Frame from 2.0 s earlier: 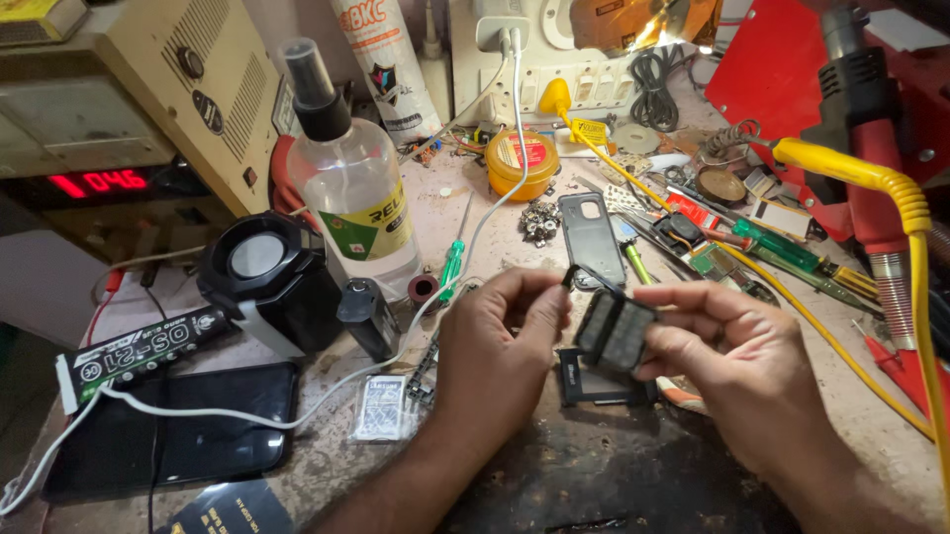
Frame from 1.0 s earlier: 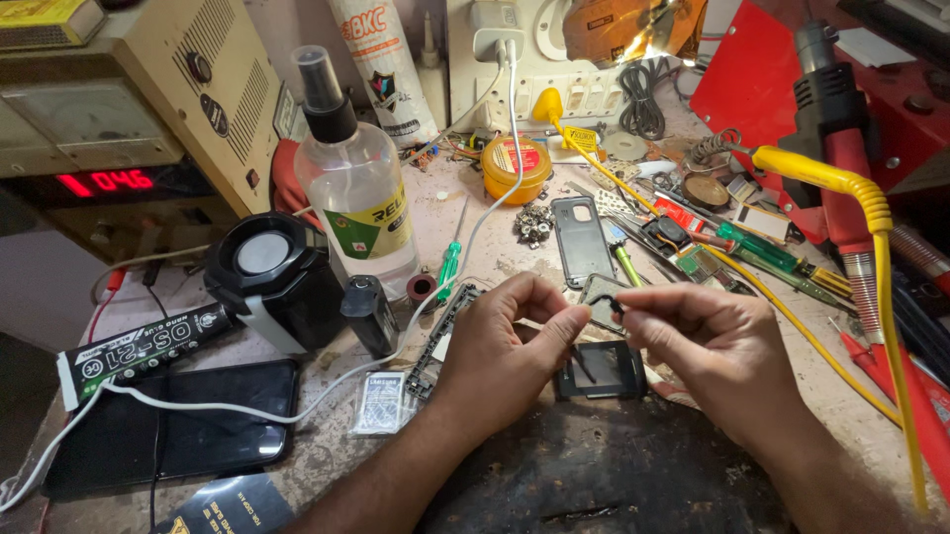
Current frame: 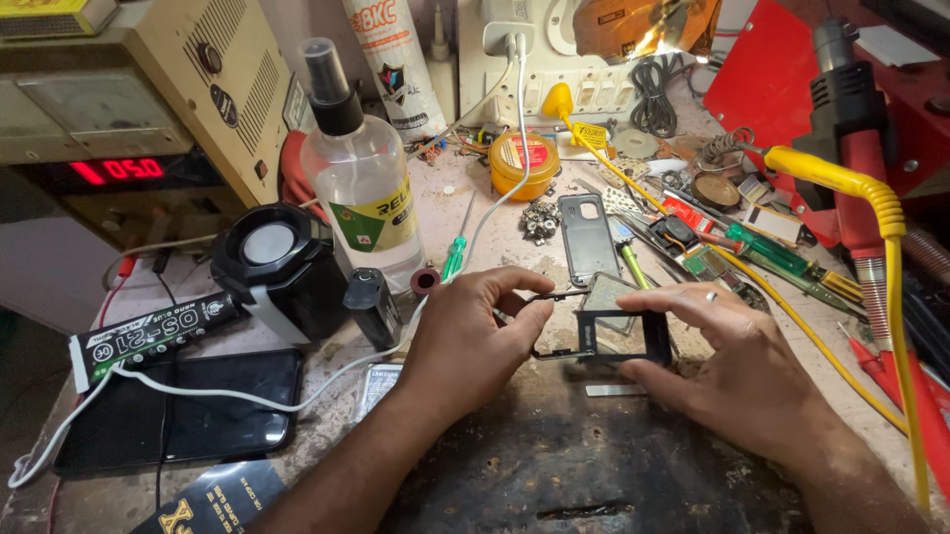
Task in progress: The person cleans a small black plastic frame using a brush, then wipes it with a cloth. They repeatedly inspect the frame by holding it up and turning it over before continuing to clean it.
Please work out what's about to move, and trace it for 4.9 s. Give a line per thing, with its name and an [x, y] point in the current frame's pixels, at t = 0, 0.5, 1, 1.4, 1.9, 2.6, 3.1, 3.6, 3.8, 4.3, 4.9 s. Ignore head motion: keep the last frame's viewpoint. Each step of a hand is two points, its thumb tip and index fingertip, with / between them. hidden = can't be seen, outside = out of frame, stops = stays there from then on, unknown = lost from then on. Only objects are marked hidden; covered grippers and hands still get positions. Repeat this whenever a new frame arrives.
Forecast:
black phone screen frame: [622, 337] [620, 411] [630, 365] [617, 374] [615, 379] [612, 384] [613, 385] [607, 384] [613, 373] [643, 348] [659, 350]
black U-shaped plastic frame piece: [546, 319] [535, 350] [542, 369] [548, 370] [550, 373] [549, 379] [551, 378] [553, 380] [552, 368] [560, 355] [564, 365]
left hand: [545, 311]/[548, 293] [536, 345]/[530, 319] [554, 433]/[536, 340] [551, 423]/[538, 337] [556, 427]/[547, 343] [554, 434]/[547, 344] [559, 432]/[549, 347] [565, 431]/[556, 347] [564, 418]/[554, 338] [578, 406]/[587, 301] [574, 415]/[609, 295]
right hand: [632, 372]/[626, 299] [629, 451]/[604, 373] [642, 348]/[634, 343] [616, 431]/[616, 340] [621, 419]/[616, 348] [615, 421]/[609, 353] [614, 422]/[609, 352] [612, 420]/[608, 353] [612, 406]/[611, 337] [641, 387]/[665, 319] [663, 394]/[690, 326]

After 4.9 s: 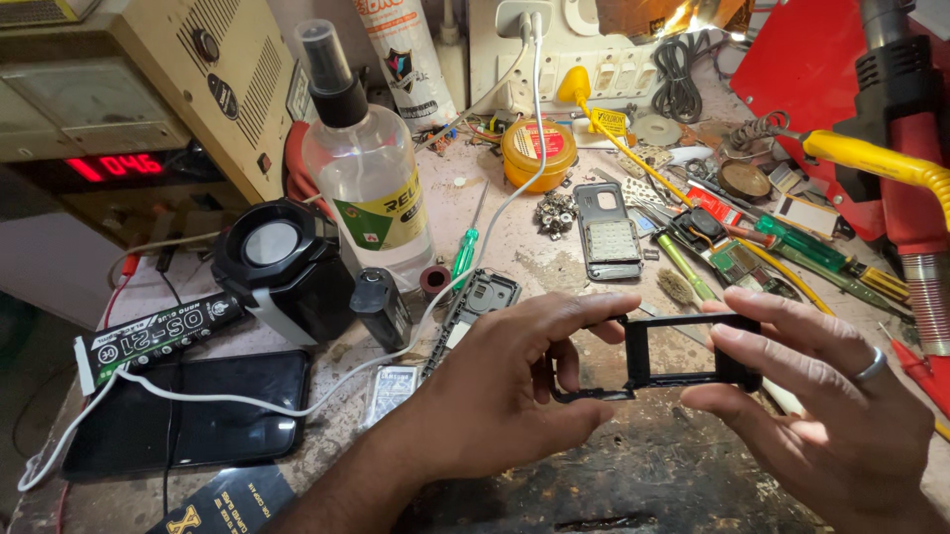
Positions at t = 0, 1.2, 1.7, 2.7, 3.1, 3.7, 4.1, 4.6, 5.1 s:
black phone screen frame: [687, 352] [693, 356] [684, 359] [656, 381] [652, 389] [652, 387] [651, 390] [657, 391] [659, 387]
black U-shaped plastic frame piece: [583, 368] [588, 350] [586, 356] [589, 375] [579, 381] [577, 384] [584, 390] [589, 376] [580, 399]
left hand: [595, 420]/[633, 293] [617, 418]/[642, 310] [622, 362]/[619, 325] [602, 423]/[595, 374] [590, 424]/[592, 322] [590, 428]/[607, 338] [599, 441]/[617, 342] [584, 354]/[613, 369] [586, 363]/[607, 363]
right hand: [688, 396]/[720, 326] [700, 396]/[736, 329] [690, 390]/[716, 309] [645, 422]/[654, 372] [649, 431]/[641, 383] [652, 430]/[645, 378] [654, 423]/[654, 383] [660, 424]/[660, 372] [664, 429]/[664, 368]

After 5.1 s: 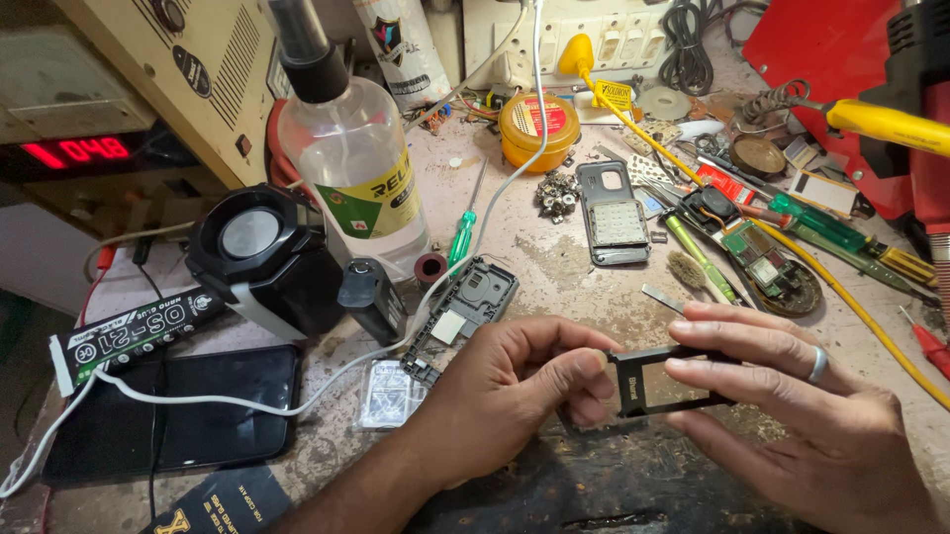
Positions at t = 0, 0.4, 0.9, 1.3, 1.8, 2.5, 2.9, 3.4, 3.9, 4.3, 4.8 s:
black phone screen frame: [669, 381] [692, 370] [671, 387] [702, 371] [692, 357] [677, 263] [671, 263] [665, 267] [662, 267] [636, 245] [653, 246]
black U-shaped plastic frame piece: [585, 393] [565, 367] [547, 364] [535, 366] [556, 417] [586, 321] [603, 337] [624, 342] [647, 358] [634, 335] [640, 334]
left hand: [591, 356]/[614, 355] [608, 392]/[606, 342] [597, 368]/[600, 366] [579, 366]/[568, 384] [566, 320]/[578, 343] [577, 256]/[602, 272] [582, 274]/[608, 272] [599, 286]/[617, 283] [623, 312]/[638, 312] [602, 290]/[618, 290] [615, 303]/[631, 279]
right hand: [675, 425]/[676, 361] [707, 413]/[689, 355] [708, 433]/[679, 374] [764, 351]/[679, 357] [765, 345]/[696, 330] [682, 277]/[664, 205] [681, 278]/[695, 200] [674, 282]/[692, 200] [690, 273]/[699, 196] [676, 283]/[656, 249] [679, 277]/[659, 254]

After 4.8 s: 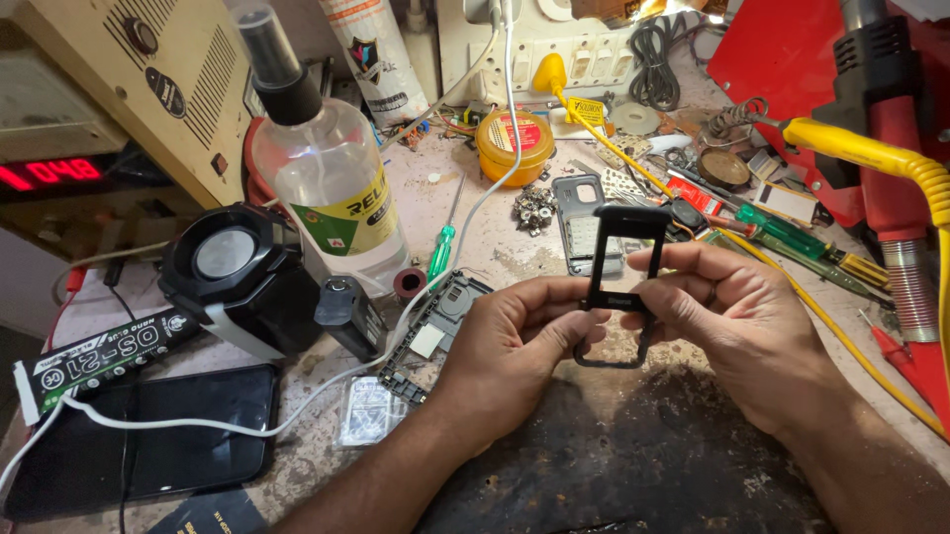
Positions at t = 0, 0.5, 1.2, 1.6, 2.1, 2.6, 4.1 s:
black phone screen frame: [625, 258] [652, 253] [675, 264] [674, 276] [660, 288] [644, 336] [627, 354]
black U-shaped plastic frame piece: [613, 346] [592, 322] [581, 299] [562, 283] [572, 307] [567, 357] [556, 361]
left hand: [588, 316]/[604, 291] [603, 337]/[598, 301] [601, 338]/[592, 282] [600, 337]/[592, 276] [593, 349]/[549, 227] [583, 412]/[559, 282] [566, 416]/[554, 342]
right hand: [650, 288]/[632, 266] [646, 310]/[636, 260] [651, 310]/[669, 239] [653, 310]/[651, 230] [632, 327]/[639, 256] [631, 370]/[631, 284] [631, 394]/[591, 331]

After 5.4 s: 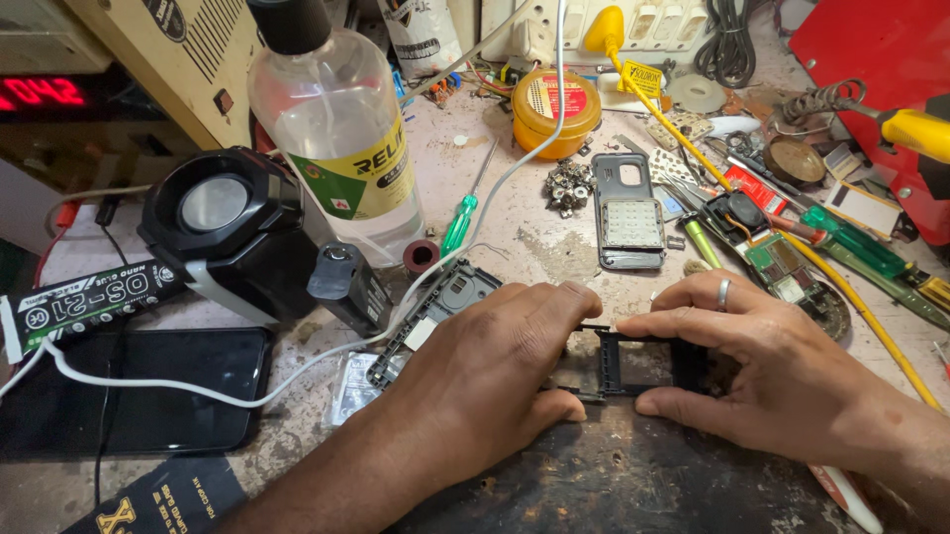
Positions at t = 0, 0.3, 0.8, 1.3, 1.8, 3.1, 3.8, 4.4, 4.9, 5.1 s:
black phone screen frame: [652, 365] [655, 365] [651, 366] [648, 365] [646, 367] [661, 369] [666, 377] stops
black U-shaped plastic frame piece: [579, 365] [584, 368] [583, 370] [582, 372] [578, 374] [577, 374] [576, 401] stops
left hand: [576, 419]/[590, 306] [575, 418]/[597, 308] [572, 417]/[599, 309] [570, 419]/[599, 312] [582, 430]/[593, 334] [580, 431]/[580, 328] [582, 344]/[599, 343] [589, 354]/[614, 339] stops
right hand: [653, 409]/[619, 328] [653, 406]/[623, 326] [655, 408]/[623, 327] [651, 408]/[620, 328] [650, 411]/[623, 328] [659, 416]/[628, 335] [672, 422]/[640, 344] stops

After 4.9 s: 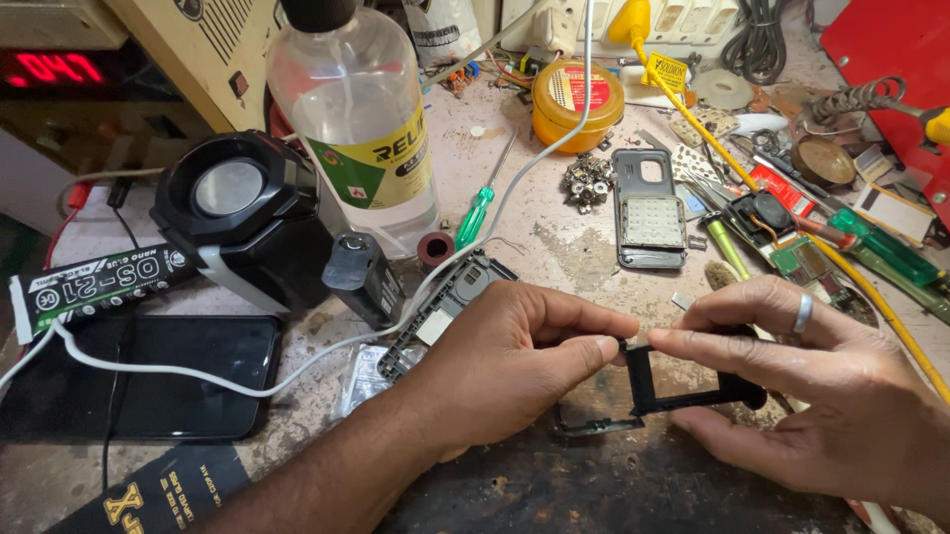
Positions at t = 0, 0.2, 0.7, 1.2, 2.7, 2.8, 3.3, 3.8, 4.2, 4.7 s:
black phone screen frame: [690, 377] [689, 377] [699, 377] [713, 381] [714, 380] [706, 376] [669, 367] [669, 368] [674, 370] [681, 373]
black U-shaped plastic frame piece: [592, 400] [590, 401] [598, 392] [597, 378] [596, 386] [594, 385] [597, 399] [600, 383] [606, 378] [607, 367]
left hand: [608, 354]/[634, 337] [609, 354]/[635, 336] [610, 352]/[640, 299] [614, 350]/[647, 300] [611, 354]/[635, 338] [614, 348]/[636, 337] [594, 354]/[610, 327] [648, 438]/[625, 284] [614, 429]/[630, 284] [592, 421]/[605, 395]
right hand: [693, 429]/[658, 342] [696, 427]/[663, 342] [690, 418]/[679, 328] [696, 424]/[763, 341] [696, 420]/[758, 332] [693, 423]/[742, 331] [668, 409]/[670, 323] [669, 413]/[656, 321] [678, 410]/[657, 319] [676, 415]/[668, 370]

